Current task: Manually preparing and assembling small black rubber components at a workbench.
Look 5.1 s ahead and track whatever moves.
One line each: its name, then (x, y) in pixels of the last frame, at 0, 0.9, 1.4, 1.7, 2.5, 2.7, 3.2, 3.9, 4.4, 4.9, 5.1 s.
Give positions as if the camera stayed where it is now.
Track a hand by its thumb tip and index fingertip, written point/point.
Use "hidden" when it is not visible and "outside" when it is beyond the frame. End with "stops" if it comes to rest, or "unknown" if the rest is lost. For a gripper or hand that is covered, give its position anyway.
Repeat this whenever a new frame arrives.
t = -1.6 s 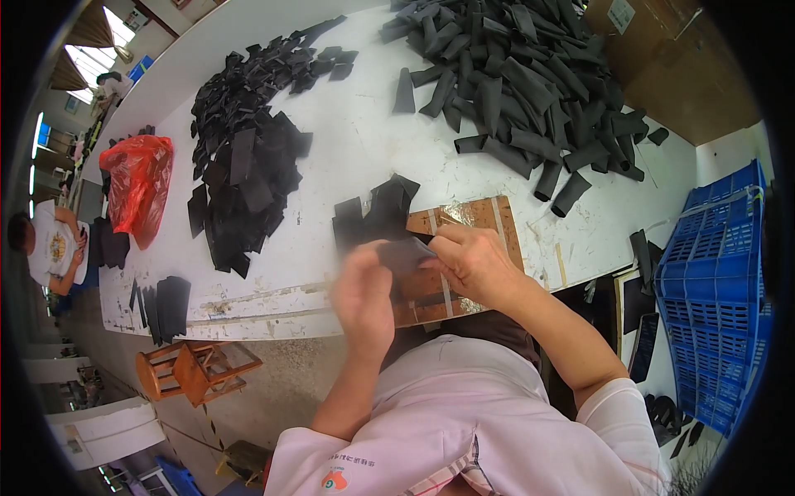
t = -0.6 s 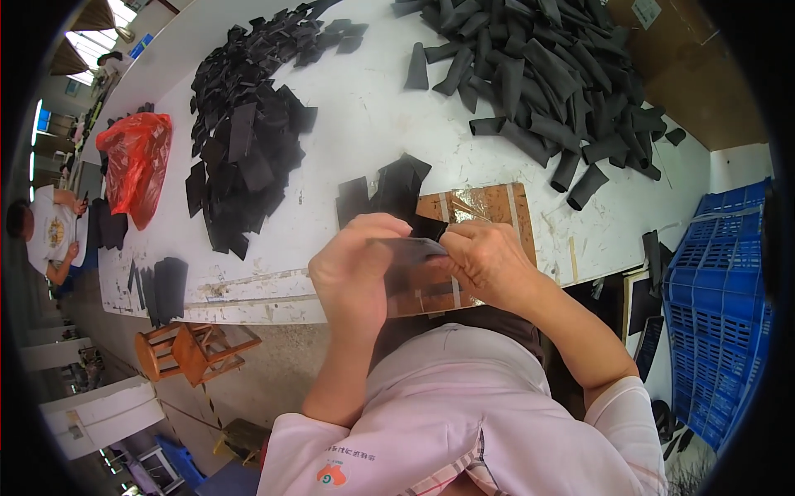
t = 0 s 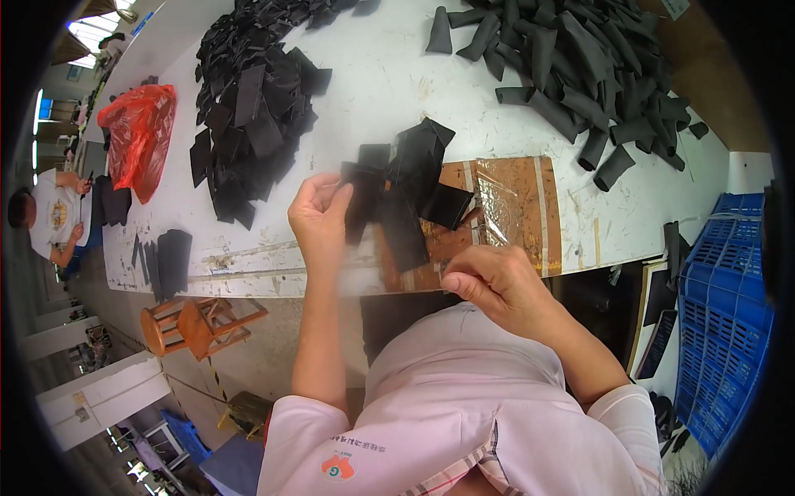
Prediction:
brown pointed stick tool: hidden (498, 195) (500, 197) (499, 196) (488, 206) (481, 209) (475, 210) hidden hidden hidden hidden
black rubber sleeve: (360, 201) (418, 251) (419, 248) (419, 245) (401, 241) (409, 253) (446, 295) (465, 332) (434, 204) (485, 218) (424, 217)
left hand: (350, 187)/(340, 180) (381, 290)/(385, 273) (384, 288)/(388, 274) (383, 283)/(387, 269) (401, 271)/(395, 251) (411, 274)/(405, 249) (440, 308)/(439, 256) (450, 302)/(470, 225) (407, 187)/(436, 150) (457, 220)/(450, 194) (428, 238)/(419, 220)
right hand: (443, 282)/(454, 271) (423, 247)/(416, 260) (425, 243)/(417, 257) (424, 240)/(416, 252) (435, 260)/(434, 251) (433, 269)/(435, 273) (456, 264)/(456, 274) (514, 220)/(501, 244) (459, 176)/(469, 206) (482, 189)/(486, 191) (464, 238)/(489, 209)

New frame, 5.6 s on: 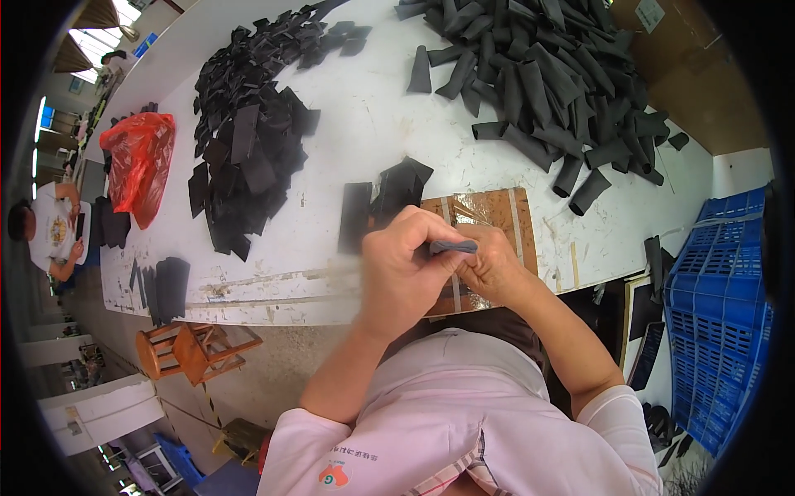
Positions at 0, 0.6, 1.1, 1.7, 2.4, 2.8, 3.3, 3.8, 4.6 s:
black rubber sleeve: (451, 247) (406, 251) (436, 248) (423, 249) (573, 47) hidden hidden hidden hidden
black rubber sleeve: (355, 217) (355, 217) (355, 217) (355, 217) (355, 217) (368, 237) (426, 287) (420, 312) (412, 285)
left hand: (461, 251)/(457, 239) (357, 249)/(374, 238) (398, 249)/(407, 236) (398, 246)/(404, 227) (338, 211)/(325, 202) (352, 239)/(347, 238) (388, 288)/(396, 283) (421, 305)/(419, 301) (399, 293)/(391, 279)
right hand: (440, 263)/(452, 255) (426, 271)/(457, 262) (435, 268)/(466, 262) (431, 267)/(460, 262) (531, 97)/(506, 123) (420, 307)/(431, 288) (447, 293)/(444, 284) (429, 312)/(436, 292) (422, 292)/(426, 304)

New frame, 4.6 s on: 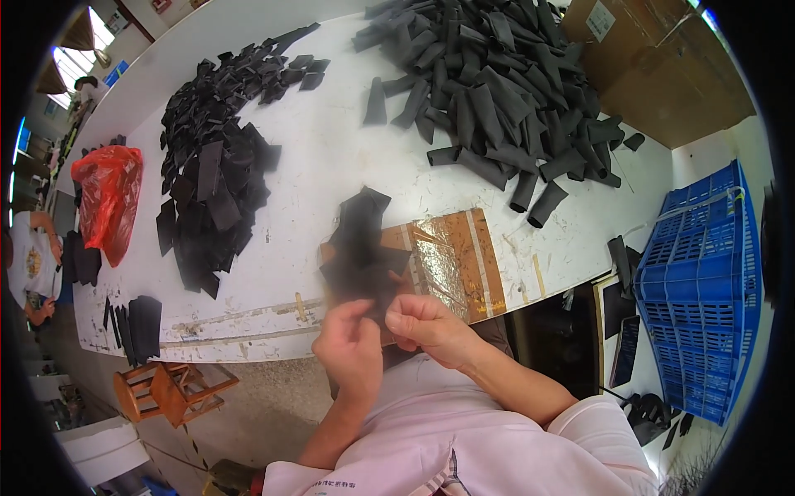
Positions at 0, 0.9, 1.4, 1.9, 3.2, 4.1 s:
black rubber sleeve: (380, 310) (388, 305) (397, 330) (365, 373) (414, 282) (376, 271)
left hand: (368, 319)/(359, 306) (389, 327)/(371, 321) (397, 335)/(394, 308) (345, 314)/(363, 276) (434, 285)/(420, 277) (334, 282)/(348, 268)
right hand: (390, 316)/(396, 327) (402, 316)/(412, 319) (417, 317)/(426, 312) (408, 291)/(419, 297) (413, 288)/(425, 281) (401, 291)/(425, 281)

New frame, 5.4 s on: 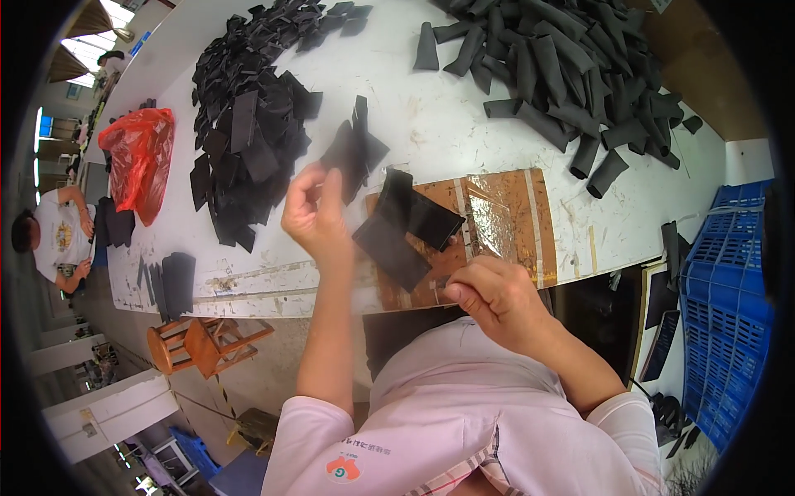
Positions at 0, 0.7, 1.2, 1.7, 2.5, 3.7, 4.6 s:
black rubber sleeve: (344, 164) (456, 327) (452, 270) (444, 266) (453, 306) (440, 230) (467, 234)
black rubber sleeve: (368, 151) (346, 148) stops
left hand: (336, 175)/(329, 175) (385, 300)/(412, 275) (425, 292)/(423, 285) (433, 289)/(423, 272) (447, 319)/(448, 272) (416, 228)/(427, 204) (477, 253)/(473, 237)
right hand: (451, 291)/(458, 287) (459, 317)/(463, 307) (455, 297)/(464, 268) (461, 286)/(464, 278) (466, 278)/(464, 290) (452, 202)/(459, 231) (449, 253)/(463, 241)

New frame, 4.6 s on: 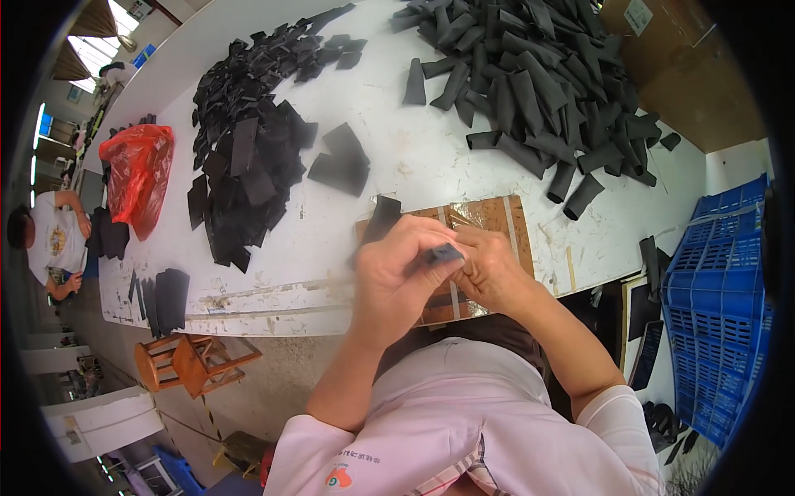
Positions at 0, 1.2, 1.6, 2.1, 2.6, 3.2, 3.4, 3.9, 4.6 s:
brown pointed stick tool: hidden hidden hidden hidden hidden (451, 231) (453, 229) (455, 231) (448, 247)
black rubber sleeve: (443, 254) (438, 267) (412, 264) (555, 98) hidden hidden hidden hidden hidden
black rubber sleeve: (347, 145) (347, 145) (347, 145) (348, 150) (348, 186) (431, 292) (434, 292) (431, 290) (417, 301)
left hand: (450, 268)/(447, 255) (433, 268)/(432, 251) (370, 262)/(386, 254) (337, 146)/(322, 147) (342, 169)/(341, 164) (376, 334)/(381, 305) (394, 335)/(397, 319) (395, 332)/(398, 318) (406, 325)/(402, 322)
right hand: (429, 273)/(441, 261) (433, 279)/(448, 265) (430, 282)/(453, 272) (513, 141)/(485, 181) (431, 315)/(438, 305) (434, 296)/(430, 311) (438, 295)/(431, 310) (436, 287)/(421, 305) (417, 339)/(422, 318)

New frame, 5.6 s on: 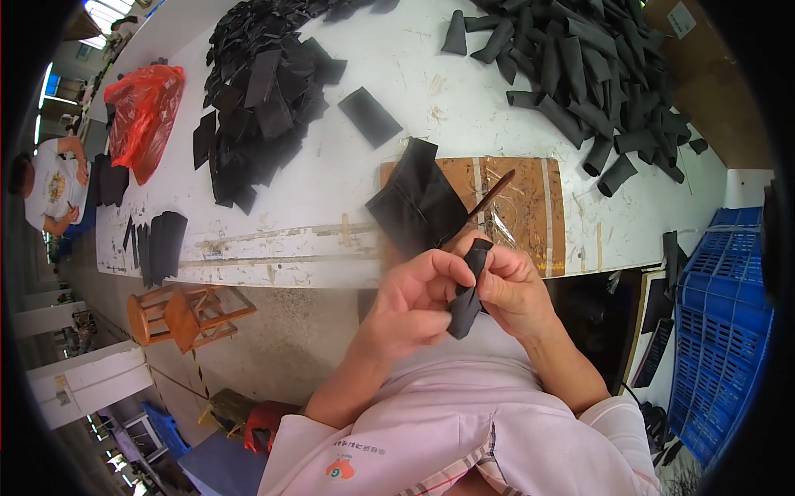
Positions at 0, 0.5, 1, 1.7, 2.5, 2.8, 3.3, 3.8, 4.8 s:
black rubber sleeve: (468, 291) (475, 255) (495, 263) (453, 158) (500, 196) (472, 183) (496, 190) (502, 201) (464, 180)
left hand: (449, 309)/(459, 266) (448, 270)/(436, 251) (479, 259)/(474, 231) (416, 150)/(432, 131) (478, 196)/(470, 163) (446, 208)/(440, 191) (513, 207)/(509, 200) (509, 211)/(517, 189) (394, 176)/(415, 164)
right hand: (479, 267)/(472, 274) (477, 259)/(482, 267) (502, 249)/(516, 242) (479, 149)/(487, 187) (483, 175)/(483, 195) (477, 224)/(507, 211) (482, 218)/(487, 212) (488, 214)/(491, 208) (477, 221)/(495, 209)

